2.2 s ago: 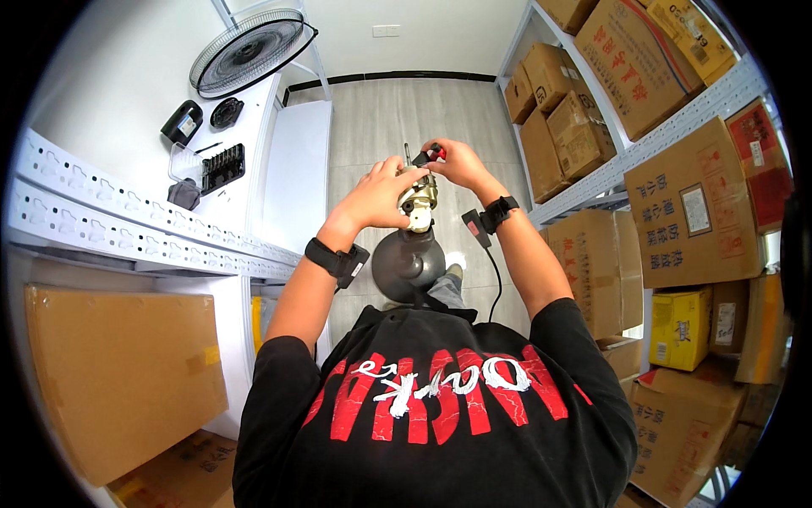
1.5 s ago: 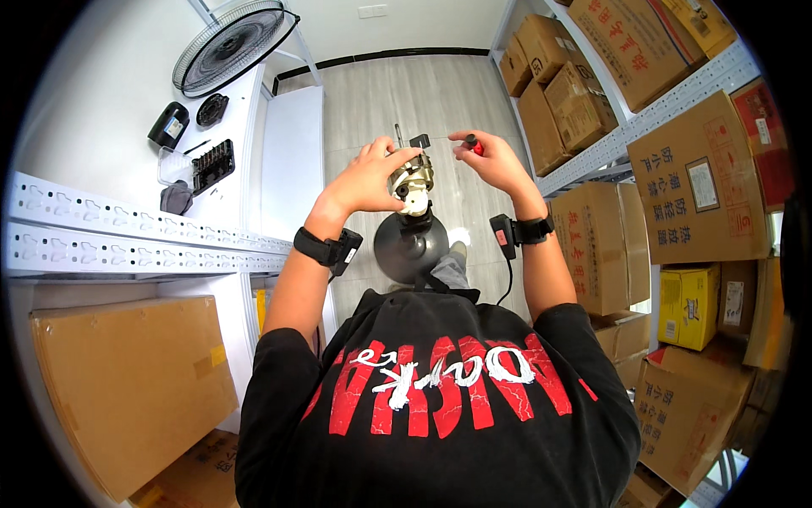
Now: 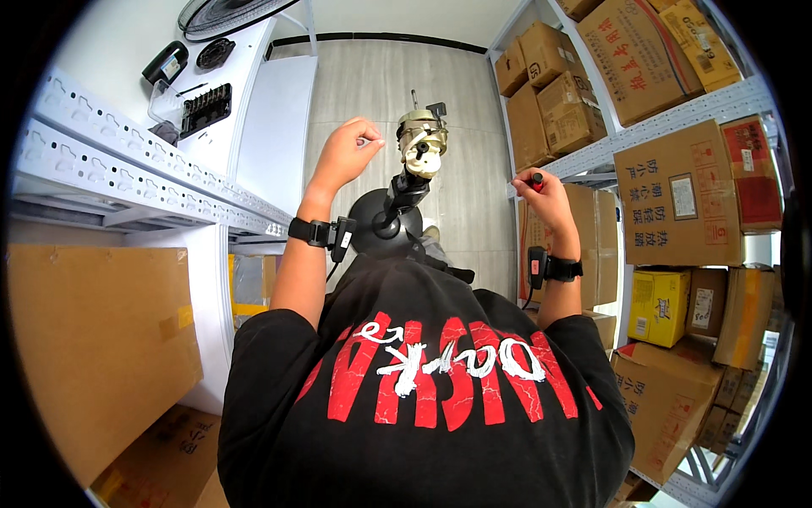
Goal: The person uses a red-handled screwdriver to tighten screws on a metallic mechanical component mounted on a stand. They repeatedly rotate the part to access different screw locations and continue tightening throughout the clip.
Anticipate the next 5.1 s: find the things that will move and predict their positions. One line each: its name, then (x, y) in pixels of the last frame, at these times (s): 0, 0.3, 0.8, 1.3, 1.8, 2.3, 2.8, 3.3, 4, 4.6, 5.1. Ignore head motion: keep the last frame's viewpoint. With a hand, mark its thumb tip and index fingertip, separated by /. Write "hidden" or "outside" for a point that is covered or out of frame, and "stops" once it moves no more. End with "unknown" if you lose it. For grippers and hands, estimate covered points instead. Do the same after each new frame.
red and black screwdriver: (533, 182) (533, 183) (536, 187) (535, 197) (549, 200) (521, 200) (510, 154) (474, 130) (471, 127) (463, 132) (460, 126)
left hand: (381, 141)/(375, 142) (365, 139)/(348, 149) (359, 141)/(343, 154) (365, 149)/(356, 153) (354, 140)/(347, 154) (361, 151)/(360, 146) (387, 177)/(385, 175) (407, 165)/(409, 177) stops
right hand: (514, 180)/(516, 184) (514, 180)/(523, 193) (517, 182)/(520, 197) (516, 193)/(519, 203) (532, 188)/(529, 200) (523, 201)/(520, 198) (506, 156)/(505, 149) (470, 129)/(479, 128) (467, 125)/(478, 124) (457, 134)/(467, 128) (451, 124)/(471, 126)

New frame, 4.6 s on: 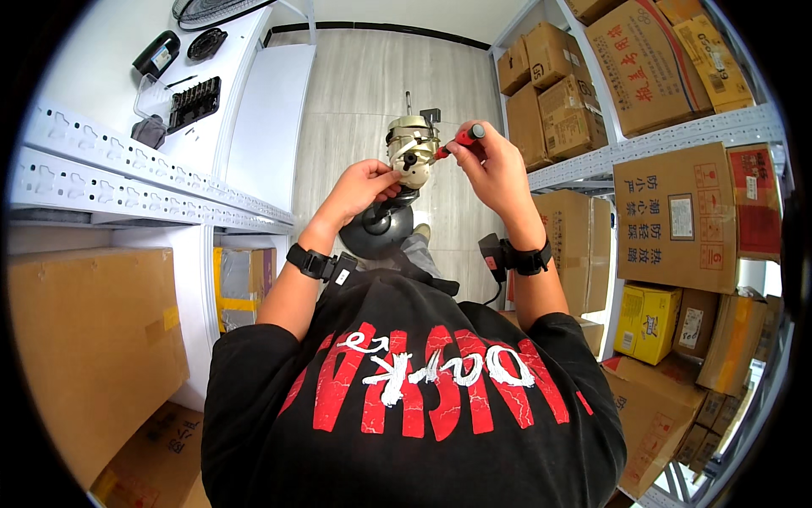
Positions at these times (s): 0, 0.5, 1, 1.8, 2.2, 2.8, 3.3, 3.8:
right hand: (450, 146)/(462, 140) (444, 135)/(466, 137) (440, 130)/(459, 135) (447, 127)/(450, 135) (438, 127)/(445, 132) (449, 140)/(452, 141) (450, 123)/(460, 117) (457, 124)/(472, 120)

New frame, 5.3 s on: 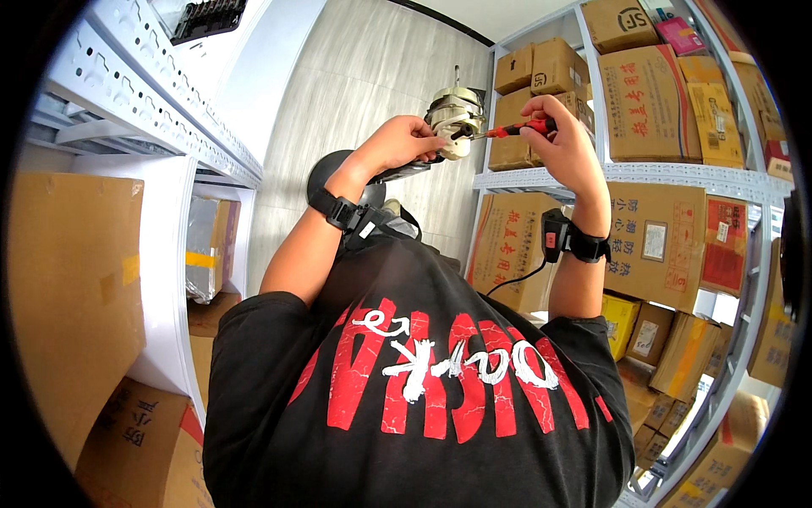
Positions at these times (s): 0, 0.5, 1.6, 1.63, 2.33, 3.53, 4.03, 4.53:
red and black screwdriver: (514, 130) (510, 129) (523, 138) (522, 138) (523, 147) (525, 155) (538, 147) (536, 141)
left hand: (446, 142)/(433, 146) (438, 141)/(429, 145) (430, 139)/(422, 145) (430, 139)/(422, 145) (427, 139)/(418, 145) (417, 132)/(410, 137) (472, 134)/(490, 111) (420, 82)/(424, 74)
right hand: (522, 120)/(528, 113) (519, 124)/(527, 113) (527, 132)/(538, 128) (527, 134)/(538, 130) (531, 144)/(539, 141) (539, 154)/(540, 155) (564, 154)/(565, 154) (564, 151)/(564, 149)

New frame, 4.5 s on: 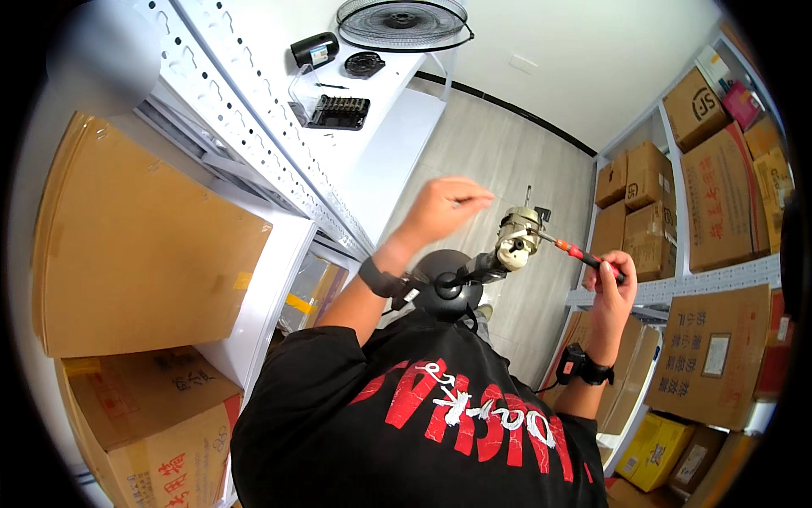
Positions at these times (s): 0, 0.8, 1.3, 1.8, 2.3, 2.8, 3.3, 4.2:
red and black screwdriver: (580, 254) (638, 281) (643, 275) (640, 279) (593, 271) (554, 261) (546, 256) (536, 251)
left hand: (481, 202)/(485, 196) (342, 122)/(343, 119) (347, 125)/(350, 124) (342, 116)/(345, 112) (478, 221)/(480, 209) (495, 258)/(490, 249) (501, 257)/(495, 247) (505, 259)/(496, 249)
right hand: (604, 263)/(604, 261) (660, 292)/(660, 292) (663, 282)/(663, 282) (658, 286)/(659, 285) (617, 275)/(618, 271) (561, 257)/(568, 255) (547, 251)/(557, 248) (534, 251)/(541, 246)

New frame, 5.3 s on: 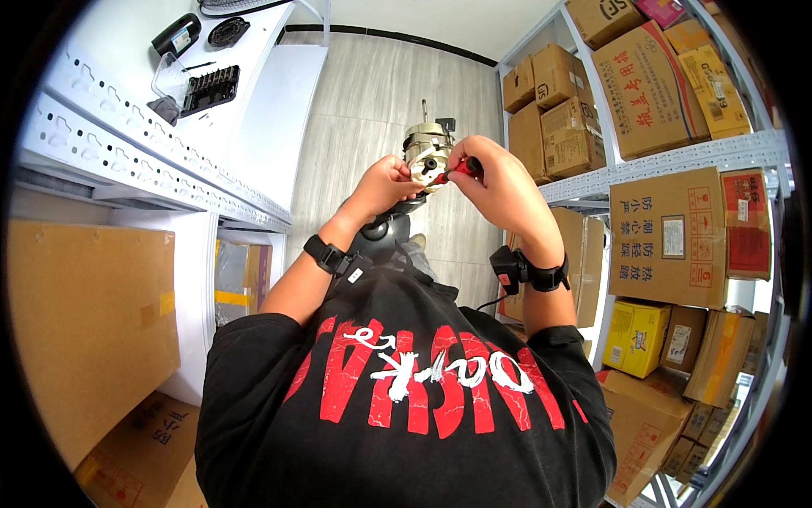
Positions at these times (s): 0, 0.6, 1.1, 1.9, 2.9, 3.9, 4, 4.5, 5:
right hand: (450, 168)/(462, 163) (456, 177)/(466, 164) (459, 172)/(471, 161) (463, 175)/(478, 160) (465, 180)/(474, 165) (457, 178)/(470, 164) stops

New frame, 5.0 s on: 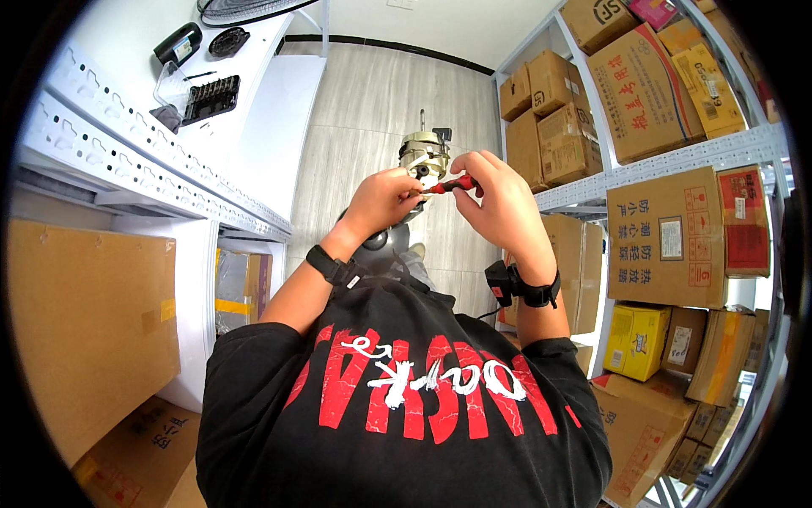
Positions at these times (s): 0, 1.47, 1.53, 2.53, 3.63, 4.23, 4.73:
red and black screwdriver: (450, 185) (449, 192) (449, 190) (554, 185) (568, 176) (501, 156) (436, 141)
left hand: (419, 198)/(419, 191) (421, 197)/(413, 193) (421, 197)/(413, 192) (229, 97)/(227, 96) (209, 101)/(212, 96) (383, 171)/(382, 167) (409, 185)/(402, 189)
right hand: (453, 189)/(462, 172) (461, 201)/(458, 186) (461, 201)/(458, 185) (573, 191)/(581, 185) (584, 178)/(591, 174) (516, 149)/(526, 135) (438, 136)/(451, 115)

